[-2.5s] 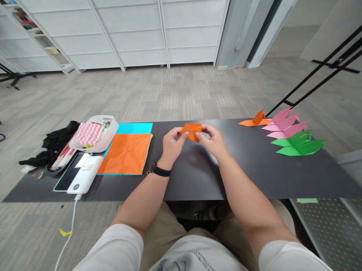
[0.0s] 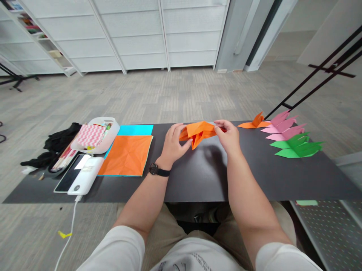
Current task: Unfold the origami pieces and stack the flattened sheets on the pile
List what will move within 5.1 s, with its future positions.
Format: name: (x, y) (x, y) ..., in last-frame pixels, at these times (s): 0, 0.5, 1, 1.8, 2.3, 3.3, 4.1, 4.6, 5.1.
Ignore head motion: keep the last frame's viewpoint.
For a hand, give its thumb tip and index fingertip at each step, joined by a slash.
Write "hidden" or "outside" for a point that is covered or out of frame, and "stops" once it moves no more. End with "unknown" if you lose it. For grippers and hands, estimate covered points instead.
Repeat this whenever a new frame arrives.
orange origami paper: (199, 132) (192, 136) (188, 137) (188, 133) (191, 133) (202, 142) (190, 148) (194, 148) (191, 150)
left hand: (188, 140)/(187, 127) (179, 131)/(182, 130) (175, 129)/(178, 129) (166, 123)/(170, 126) (169, 127)/(171, 126) (181, 154)/(193, 155) (193, 145)/(191, 136) (195, 147)/(190, 136) (185, 143)/(182, 133)
right hand: (216, 128)/(214, 123) (203, 134)/(205, 125) unknown

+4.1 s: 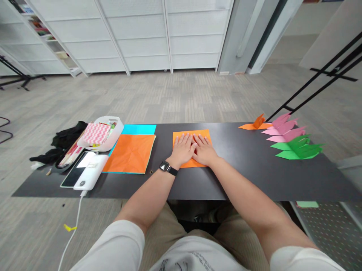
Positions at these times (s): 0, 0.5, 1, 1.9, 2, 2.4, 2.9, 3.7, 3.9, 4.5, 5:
orange origami paper: (192, 148) (196, 149) (193, 150) (197, 149) (196, 149) (197, 149) (194, 150) (193, 150) (193, 150) (173, 142) (133, 153)
left hand: (195, 145)/(193, 136) (197, 147)/(192, 136) (188, 142)/(185, 133) (201, 153)/(195, 140) (201, 153)/(195, 140) (197, 152)/(196, 140) (189, 153)/(187, 141) (189, 170)/(188, 166) (188, 169)/(186, 167) (143, 125)/(147, 122) (119, 146)/(127, 137)
right hand: (192, 150)/(191, 138) (207, 135)/(211, 126) (197, 146)/(198, 135) (203, 151)/(203, 139) (207, 154)/(207, 141) (209, 151)/(207, 139) (204, 155)/(203, 142) (205, 153)/(203, 142) (207, 151)/(204, 141) (188, 148)/(186, 148) (144, 155)/(145, 155)

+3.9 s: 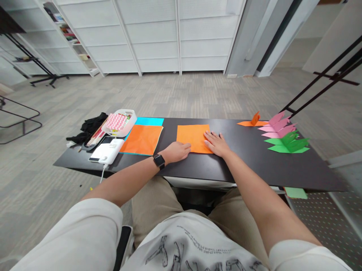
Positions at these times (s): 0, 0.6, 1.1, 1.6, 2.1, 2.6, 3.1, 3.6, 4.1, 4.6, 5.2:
orange origami paper: (194, 139) (177, 125) (145, 135) (140, 137) stops
orange origami crane: (254, 121) (254, 121) (254, 121) (254, 121) (254, 121) (254, 121) (254, 121) (254, 121) (253, 121) (216, 119) (193, 125)
left hand: (188, 153)/(187, 153) (157, 109)/(159, 109) (136, 127)/(142, 122) (151, 139)/(151, 134) (150, 139)/(150, 134) (151, 140)/(149, 135) (150, 138)/(149, 133) (183, 130)/(185, 128) (190, 127)/(192, 128) (189, 121)/(189, 118) (193, 123)/(193, 124)
right hand: (206, 141)/(204, 134) (189, 134)/(188, 136) (153, 140)/(154, 141) (154, 145)/(157, 143) (154, 142)/(156, 143) (158, 144)/(159, 139) (160, 143)/(161, 137) (224, 137)/(223, 133) (252, 128)/(253, 123) (220, 120)/(217, 119) (198, 123)/(197, 123)

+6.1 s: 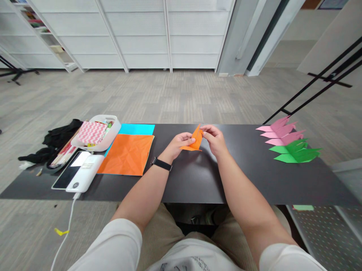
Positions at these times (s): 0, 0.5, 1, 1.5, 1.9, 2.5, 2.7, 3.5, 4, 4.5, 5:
orange origami crane: (195, 139) (197, 143) (197, 144) (199, 145) (188, 132) (193, 133) (193, 133) (195, 128) (188, 131) (195, 140) (195, 140)
left hand: (196, 140)/(195, 140) (198, 144)/(196, 143) (199, 143)/(196, 142) (200, 145)/(195, 146) (189, 132)/(186, 134) (193, 135)/(189, 135) (192, 135)/(189, 134) (194, 137)/(192, 135) (191, 135)/(190, 132) (191, 138)/(194, 138) (191, 138)/(194, 139)
right hand: (201, 133)/(201, 130) (201, 132)/(203, 133) (200, 131)/(201, 135) (200, 130)/(202, 135) (196, 134)/(193, 133) (194, 136)/(195, 137) (194, 134)/(195, 137) (193, 137)/(195, 136) (195, 136)/(194, 136) (196, 136)/(193, 134) (194, 141)/(190, 134)

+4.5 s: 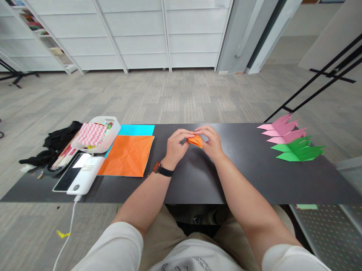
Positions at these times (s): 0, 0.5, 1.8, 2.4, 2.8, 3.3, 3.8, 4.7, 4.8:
orange origami crane: (195, 140) (195, 141) (191, 135) (187, 133) (190, 135) (192, 134) (192, 134) (198, 140) (198, 139)
left hand: (191, 138)/(194, 138) (191, 138)/(194, 139) (191, 134)/(191, 132) (188, 131)/(188, 130) (191, 134)/(190, 132) (189, 133)/(190, 131) (191, 137)/(190, 136) (191, 140)/(198, 139) (191, 140)/(197, 139)

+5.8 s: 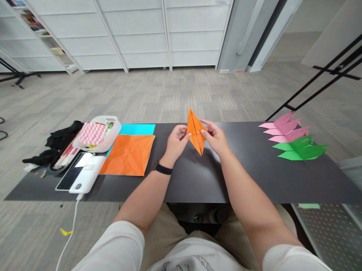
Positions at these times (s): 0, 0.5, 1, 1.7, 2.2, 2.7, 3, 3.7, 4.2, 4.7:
orange origami crane: (196, 132) (194, 134) (195, 134) (194, 132) (194, 131) (194, 135) (190, 133) (189, 126) stops
left hand: (192, 134)/(188, 129) (193, 136)/(190, 135) (191, 139)/(194, 134) (191, 137)/(194, 128) (193, 137)/(194, 130) (193, 135)/(191, 131) (190, 132)/(186, 130) (194, 135)/(189, 134) (193, 133)/(189, 132) (192, 133)/(192, 135)
right hand: (200, 131)/(199, 123) (196, 137)/(197, 129) (199, 136)/(199, 136) (198, 136)/(199, 130) (199, 134)/(200, 135) (196, 135)/(198, 137) (192, 138)/(198, 142) (195, 136)/(192, 133) (196, 134)/(192, 131) (199, 132)/(196, 130)

